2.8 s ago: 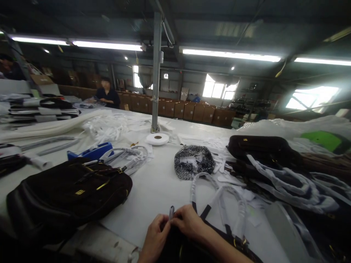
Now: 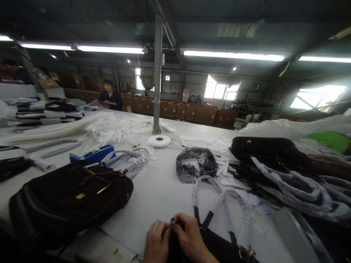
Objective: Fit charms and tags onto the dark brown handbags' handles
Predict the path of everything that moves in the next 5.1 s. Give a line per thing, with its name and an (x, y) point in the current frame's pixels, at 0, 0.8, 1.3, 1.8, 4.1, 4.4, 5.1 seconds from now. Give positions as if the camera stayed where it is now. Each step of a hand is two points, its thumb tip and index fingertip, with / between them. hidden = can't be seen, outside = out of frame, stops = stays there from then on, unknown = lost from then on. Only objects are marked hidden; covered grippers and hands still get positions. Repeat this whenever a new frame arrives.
dark brown handbag with white-wrapped handles: (214, 250) (213, 252) (207, 262) outside (204, 253) outside outside
small white paper wrap: (173, 221) (174, 217) (172, 215) (166, 223) (163, 223) stops
small white paper wrap: hidden hidden hidden hidden (260, 233) (206, 239) (183, 230)
left hand: (170, 227)/(172, 233) (164, 239)/(173, 229) (171, 224)/(173, 227) (170, 226)/(170, 230) unknown
right hand: (175, 224)/(172, 228) (175, 220)/(173, 223) (174, 220)/(172, 224) (232, 212)/(226, 211) (260, 229)/(257, 233) (208, 236)/(213, 246) (182, 228)/(182, 239)

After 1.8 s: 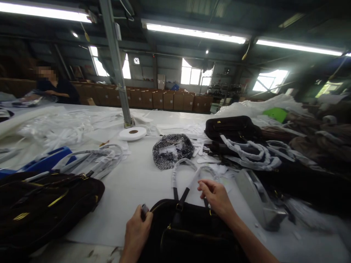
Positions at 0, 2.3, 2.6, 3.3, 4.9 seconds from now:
dark brown handbag with white-wrapped handles: (186, 234) (183, 221) (182, 232) (183, 235) (165, 214)
small white paper wrap: hidden (225, 192) (181, 211) (160, 211) (148, 232)
right hand: (200, 183)/(197, 184) (225, 190)/(223, 193) (182, 208)/(187, 215) (158, 210)/(160, 218) (153, 236)/(149, 230)

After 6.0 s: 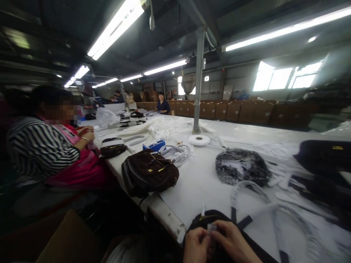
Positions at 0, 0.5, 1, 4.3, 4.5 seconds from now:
dark brown handbag with white-wrapped handles: (233, 245) outside outside hidden outside
small white paper wrap: (211, 229) (212, 229) (215, 228) hidden (220, 233)
right hand: (212, 231)/(210, 236) (217, 233)/(212, 234) (220, 236)/(215, 237) unknown

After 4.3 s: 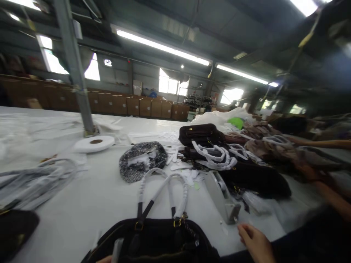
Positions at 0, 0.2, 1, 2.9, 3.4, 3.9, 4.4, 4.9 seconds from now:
dark brown handbag with white-wrapped handles: hidden (149, 256) (145, 258) (153, 249) (153, 248) (154, 249) (153, 253) (156, 243)
right hand: (236, 225)/(236, 232) (189, 237)/(190, 244) (120, 259)/(116, 262) (115, 261)/outside (115, 257)/outside (115, 254)/(113, 261) (194, 197)/(195, 194) (177, 184)/(178, 189)

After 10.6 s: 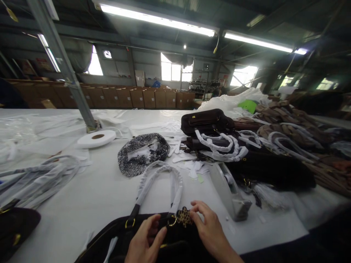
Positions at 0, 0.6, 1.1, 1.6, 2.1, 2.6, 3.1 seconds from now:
leopard-print charm with gold ring: (184, 216) (177, 243) (176, 248) (173, 249) (178, 257) (173, 254) (174, 252)
left hand: (169, 228)/(164, 218) (175, 225)/(174, 239) (178, 233)/(178, 236) (175, 243)/(177, 239) (178, 251)/(175, 248) (176, 237)/(172, 239) (173, 242)/(173, 241)

